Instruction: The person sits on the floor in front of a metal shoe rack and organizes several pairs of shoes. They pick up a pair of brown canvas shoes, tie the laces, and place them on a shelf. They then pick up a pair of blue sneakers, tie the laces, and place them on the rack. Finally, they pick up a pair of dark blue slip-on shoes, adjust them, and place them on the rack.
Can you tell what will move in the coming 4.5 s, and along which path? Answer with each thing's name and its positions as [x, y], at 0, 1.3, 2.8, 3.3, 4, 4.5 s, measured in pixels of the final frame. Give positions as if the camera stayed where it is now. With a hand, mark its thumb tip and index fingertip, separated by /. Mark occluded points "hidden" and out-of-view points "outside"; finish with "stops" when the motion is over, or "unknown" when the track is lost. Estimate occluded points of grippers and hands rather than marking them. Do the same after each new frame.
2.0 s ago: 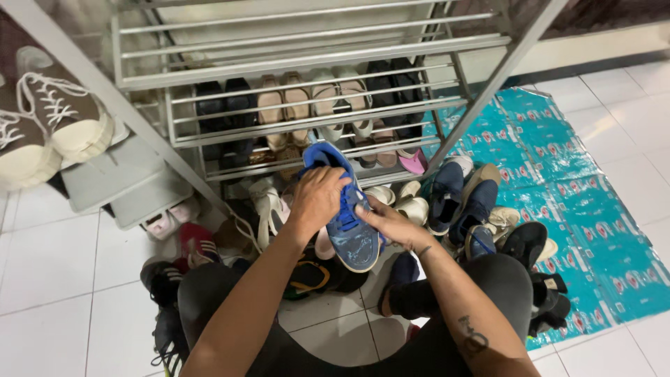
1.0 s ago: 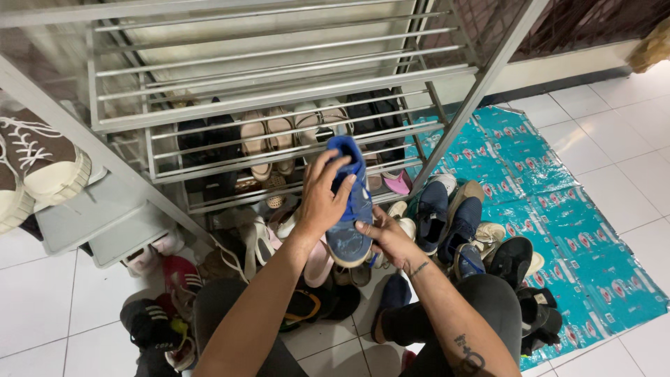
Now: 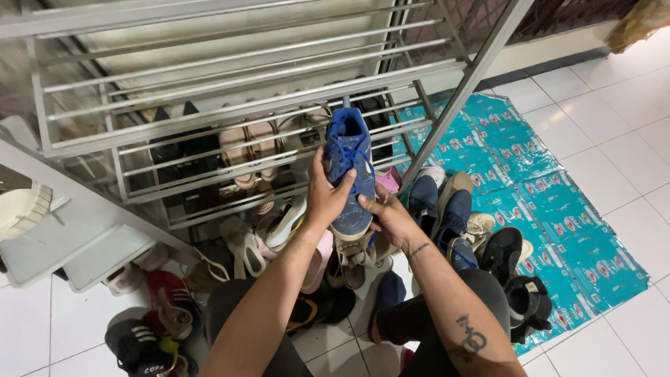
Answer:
blue lace-up sneaker: [350, 173] [352, 135] [348, 135] [346, 139] [348, 132] [347, 127]
left hand: [353, 171]/[320, 144] [328, 122]/[329, 111] [322, 131]/[329, 121] [323, 132]/[328, 124] [333, 141]/[338, 130] [344, 144]/[343, 121]
right hand: [359, 198]/[357, 182] [377, 150]/[384, 151] [363, 141]/[374, 124] [398, 127]/[398, 142] [385, 128]/[375, 110] [359, 139]/[352, 114]

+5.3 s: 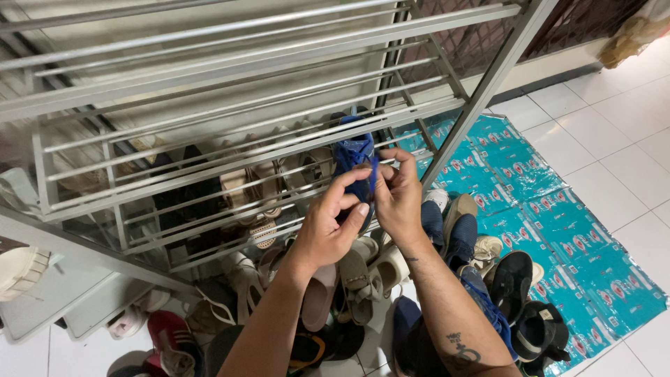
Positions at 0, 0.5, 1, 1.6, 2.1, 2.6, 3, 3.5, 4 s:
left hand: [366, 206]/[366, 171] [341, 192]/[337, 163] [350, 197]/[346, 188] [339, 188]/[335, 172] [347, 179]/[360, 155] [315, 172]/[315, 166] [265, 181]/[262, 169] [340, 158]/[330, 142] [328, 164]/[328, 162]
right hand: [371, 171]/[381, 155] [363, 175]/[365, 168] [354, 188]/[350, 181] [371, 182]/[367, 168] [370, 192]/[354, 183] [405, 154]/[399, 141] [445, 171]/[442, 160] [368, 163]/[377, 147] [380, 163]/[380, 157]

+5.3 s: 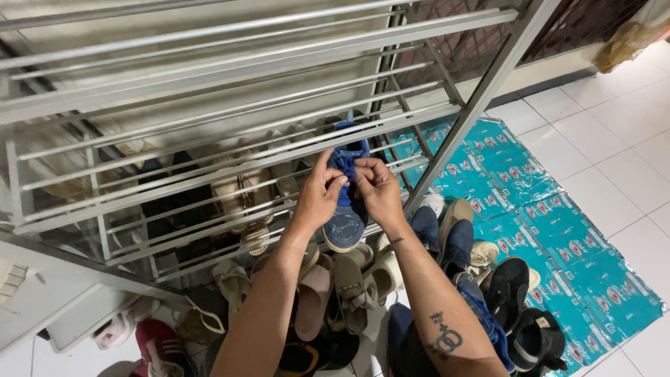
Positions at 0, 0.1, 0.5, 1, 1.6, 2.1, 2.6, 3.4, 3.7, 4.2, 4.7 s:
left hand: [343, 178]/[333, 149] [345, 179]/[337, 149] [341, 173]/[342, 166] [345, 176]/[348, 166] [337, 174]/[337, 173] [335, 170]/[336, 170] [321, 162]/[321, 164] [321, 167]/[320, 161] [317, 169]/[315, 162] [312, 171]/[302, 161] [335, 213]/[325, 204]
right hand: [354, 174]/[355, 166] [354, 177]/[352, 170] [348, 182]/[346, 172] [355, 161]/[355, 156] [350, 173]/[351, 173] [347, 182]/[347, 170] [360, 171]/[363, 168] [370, 169]/[374, 170] [374, 166]/[377, 170] [378, 166]/[381, 168] [349, 215]/[343, 221]

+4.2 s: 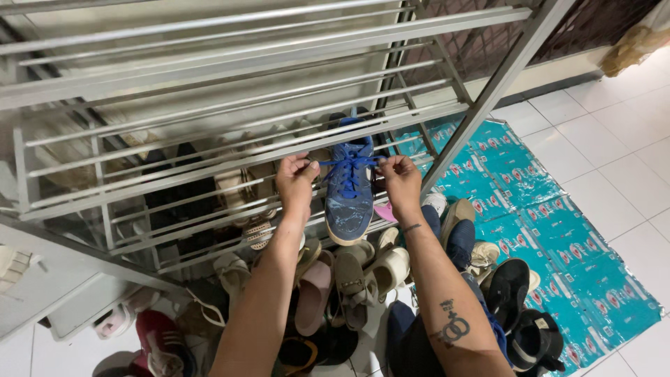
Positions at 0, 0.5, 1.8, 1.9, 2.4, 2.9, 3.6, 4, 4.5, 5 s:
blue lace-up sneaker: [350, 180] [347, 179] [398, 116] [400, 115] [400, 109] [397, 107] [367, 122] [328, 172] [278, 238] [188, 259]
left hand: [316, 165]/[306, 155] [338, 207]/[329, 199] [358, 199]/[342, 170] [354, 196]/[340, 169] [344, 192]/[334, 166] [342, 192]/[336, 169] [349, 187]/[328, 162] [315, 203]/[300, 184] [209, 239]/[221, 213] [140, 228]/[133, 219]
right hand: [382, 162]/[385, 164] [352, 210]/[346, 215] [417, 155]/[425, 142] [419, 153]/[428, 143] [420, 145]/[425, 138] [421, 142]/[421, 140] [377, 162]/[384, 153] [352, 201]/[353, 192] [361, 194]/[341, 214] [259, 256]/[261, 268]

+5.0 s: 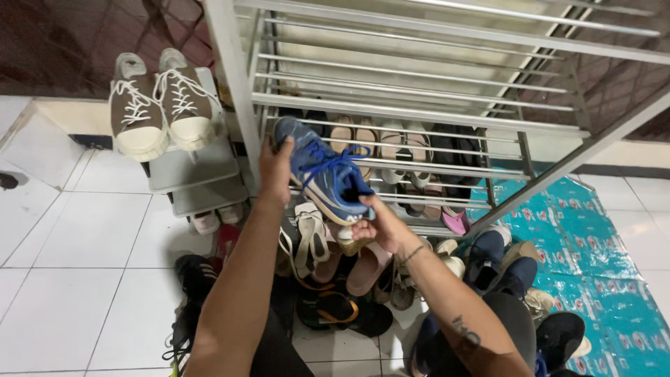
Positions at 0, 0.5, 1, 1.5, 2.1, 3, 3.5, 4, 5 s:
blue lace-up sneaker: [323, 172] [296, 109] [293, 96] [282, 92] stops
blue lace-up sneaker: [582, 292] [582, 292] [582, 292] [582, 292] [582, 292] [647, 248] [566, 154] [420, 153] [423, 191]
left hand: [290, 141]/[283, 133] [286, 141]/[281, 128] [293, 145]/[290, 132] [378, 178]/[376, 160] [455, 240]/[458, 238] [495, 260]/[500, 253] [474, 207]/[472, 164] [379, 192]/[383, 154] [392, 216]/[377, 207]
right hand: [362, 198]/[353, 213] [304, 135]/[298, 138] [312, 130]/[304, 134] [420, 202]/[416, 198] [555, 291]/[551, 290] [581, 309]/[592, 294] [514, 217]/[527, 194] [425, 197]/[434, 164] [441, 204]/[430, 171]

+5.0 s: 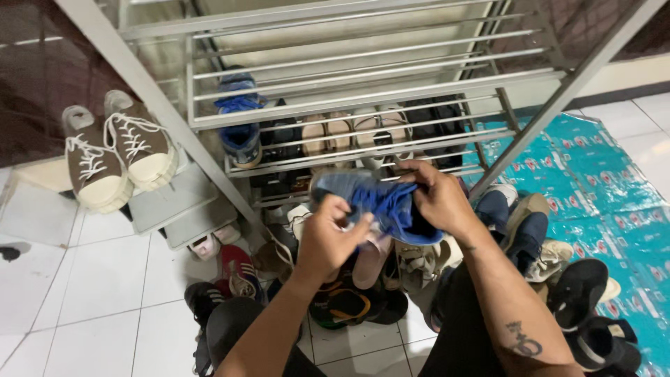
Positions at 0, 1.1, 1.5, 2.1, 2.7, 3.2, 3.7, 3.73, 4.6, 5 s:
blue lace-up sneaker: [377, 205] [375, 176] [363, 148] [357, 139] [353, 141] [351, 136] [346, 130] [347, 130] [353, 133] [354, 134]
left hand: [369, 223]/[354, 214] [376, 185]/[351, 173] [362, 155]/[341, 143] [366, 125]/[342, 132] [316, 125]/[328, 133] [327, 144]/[332, 140] [351, 163]/[349, 143] [352, 161]/[349, 143] [333, 155]/[337, 156] [340, 159]/[332, 141]
right hand: [418, 195]/[398, 165] [385, 164]/[393, 146] [382, 143]/[382, 125] [378, 139]/[376, 138] [398, 121]/[398, 136] [388, 140]/[373, 142] [353, 155]/[353, 146] [352, 155]/[353, 146] [348, 159]/[338, 152] [354, 154]/[350, 146]

